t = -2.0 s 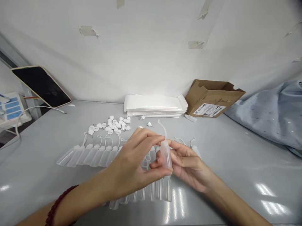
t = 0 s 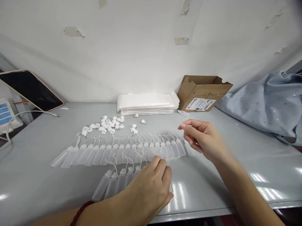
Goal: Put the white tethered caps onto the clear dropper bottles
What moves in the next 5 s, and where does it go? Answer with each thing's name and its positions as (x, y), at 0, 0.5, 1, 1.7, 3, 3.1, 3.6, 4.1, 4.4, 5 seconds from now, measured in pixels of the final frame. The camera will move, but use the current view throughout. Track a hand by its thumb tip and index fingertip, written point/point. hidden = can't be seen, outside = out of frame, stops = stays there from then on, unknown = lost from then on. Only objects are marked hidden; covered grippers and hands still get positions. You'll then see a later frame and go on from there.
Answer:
clear dropper bottle: (184, 114) (184, 114) (184, 114) (183, 114) (155, 134) (155, 135) (156, 134) (155, 135) (157, 132) (153, 136)
left hand: (174, 193)/(171, 176) (147, 146)/(148, 141) (127, 129)/(128, 134) (131, 134)/(132, 136) (129, 122)/(132, 125) (130, 124)/(133, 127) (127, 123)/(129, 128) (128, 124)/(129, 129) (131, 128)/(134, 131) (138, 141)/(146, 141)
right hand: (180, 125)/(181, 132) (186, 119)/(186, 125) (189, 118)/(186, 113) (183, 116)/(181, 113) (158, 139)/(160, 135) (157, 140)/(159, 136) (159, 138)/(161, 135) (157, 139)/(159, 136) (159, 136)/(163, 133) (155, 138)/(155, 138)

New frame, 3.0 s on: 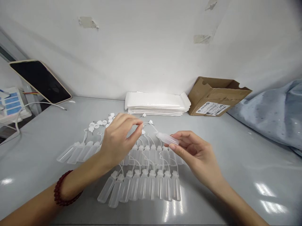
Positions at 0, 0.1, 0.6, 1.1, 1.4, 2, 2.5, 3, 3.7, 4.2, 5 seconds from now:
clear dropper bottle: (167, 139) (168, 139) (169, 138) (168, 138) (172, 137) (166, 140) (170, 148) (170, 150) (181, 171) (190, 191) (186, 188)
left hand: (140, 124)/(143, 127) (141, 125)/(144, 129) (140, 125)/(141, 130) (140, 125)/(141, 131) (143, 130)/(147, 134) (151, 145)/(160, 146) (159, 161)/(172, 151) (165, 163)/(170, 146) (179, 177)/(183, 158) (191, 203)/(184, 180) (191, 204)/(177, 180)
right hand: (171, 144)/(172, 140) (170, 145)/(172, 141) (172, 143)/(173, 140) (170, 145)/(172, 141) (173, 141)/(176, 138) (169, 144)/(168, 143) (165, 155)/(163, 139) (164, 157)/(162, 144) (180, 157)/(175, 159) (190, 138)/(186, 141) (191, 134)/(186, 140)

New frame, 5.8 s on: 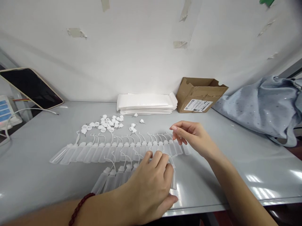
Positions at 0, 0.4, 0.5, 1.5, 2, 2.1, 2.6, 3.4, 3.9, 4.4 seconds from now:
clear dropper bottle: (174, 179) (171, 177) (171, 177) (171, 177) (172, 177) (172, 175) (158, 145) (141, 144) (142, 151) (138, 156)
white needle-tip cap: (134, 131) (134, 131) (134, 131) (132, 130) (133, 131) (132, 131) (138, 142) (137, 145) (137, 148) (135, 152)
left hand: (177, 197)/(167, 175) (160, 175)/(154, 169) (147, 155)/(146, 156) (135, 130)/(132, 137) (132, 132)/(132, 135) (132, 132)/(132, 136) (138, 142)/(140, 144) (137, 143)/(142, 148) (135, 148)/(144, 149) (138, 156)/(141, 154)
right hand: (172, 127)/(171, 133) (169, 126)/(170, 133) (168, 126)/(169, 133) (176, 170)/(177, 170) (170, 168)/(171, 171) (169, 168)/(170, 171) (159, 149)/(159, 145) (145, 149)/(140, 141) (142, 139)/(143, 142) (139, 147)/(141, 144)

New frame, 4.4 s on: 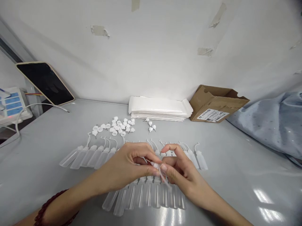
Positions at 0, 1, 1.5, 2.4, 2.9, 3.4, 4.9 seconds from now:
clear dropper bottle: (165, 175) (166, 172) (165, 174) (168, 176) (171, 178) (172, 180) (190, 128)
white needle-tip cap: (157, 166) (159, 161) (158, 163) (161, 169) (163, 171) (163, 173) (184, 124)
left hand: (161, 172)/(165, 171) (161, 167)/(167, 162) (162, 169)/(168, 165) (161, 168)/(169, 175) (164, 172)/(164, 179) (163, 173)/(165, 180) (149, 135)/(147, 133)
right hand: (161, 162)/(161, 156) (167, 160)/(164, 156) (167, 169)/(160, 170) (165, 157)/(164, 162) (166, 152)/(161, 159) (163, 151)/(160, 161) (202, 153)/(202, 151)

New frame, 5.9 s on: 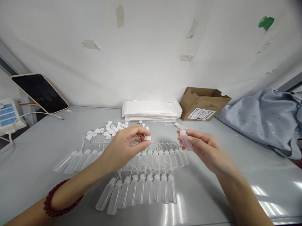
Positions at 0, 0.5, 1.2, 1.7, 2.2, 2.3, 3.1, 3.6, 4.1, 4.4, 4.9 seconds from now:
clear dropper bottle: (186, 141) (158, 161) (154, 164) (151, 160) (154, 167) (154, 168) (156, 170) (156, 171) (152, 168) (154, 170) (155, 174)
white needle-tip cap: (148, 138) (149, 151) (148, 158) (144, 153) (146, 159) (146, 159) (148, 162) (148, 164) (148, 162) (149, 163) (149, 166)
left hand: (150, 140)/(151, 139) (151, 152)/(151, 151) (151, 160)/(154, 153) (145, 156)/(148, 146) (148, 159)/(152, 158) (148, 162)/(153, 158) (149, 163)/(152, 163) (150, 167)/(151, 167) (149, 160)/(146, 163) (149, 165)/(147, 170) (150, 168)/(146, 174)
right hand: (186, 136)/(178, 135) (159, 155)/(151, 157) (153, 155)/(152, 165) (149, 148)/(148, 159) (148, 152)/(150, 166) (150, 151)/(151, 167) (151, 150)/(150, 168) (151, 152)/(150, 170) (151, 159)/(150, 166) (155, 158)/(151, 169) (153, 155)/(155, 173)

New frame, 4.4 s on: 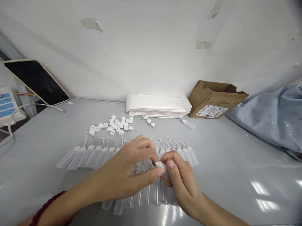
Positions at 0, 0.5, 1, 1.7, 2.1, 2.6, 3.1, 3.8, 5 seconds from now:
clear dropper bottle: (166, 174) (167, 178) (168, 179) (168, 178) (169, 174) (188, 128) (186, 126) stops
clear dropper bottle: (193, 156) (193, 156) (193, 156) (193, 156) (193, 156) (193, 156) (193, 156) (196, 158) (166, 164)
white needle-tip cap: (160, 166) (160, 169) (160, 172) (160, 172) (161, 170) (183, 122) stops
white needle-tip cap: (152, 124) (152, 124) (152, 124) (152, 124) (152, 124) (152, 124) hidden hidden (158, 145)
left hand: (160, 168)/(158, 173) (162, 172)/(157, 178) (160, 174)/(156, 180) (160, 170)/(157, 180) (159, 170)/(161, 175) (141, 130)/(143, 127) (153, 131)/(152, 134) (154, 134)/(150, 134) (162, 144)/(162, 144)
right hand: (166, 160)/(161, 170) (165, 157)/(166, 175) (161, 155)/(163, 174) (162, 155)/(165, 174) (162, 150)/(165, 168) (186, 125)/(189, 126) (196, 134)/(193, 137) (200, 168)/(189, 150) (166, 179)/(161, 143)

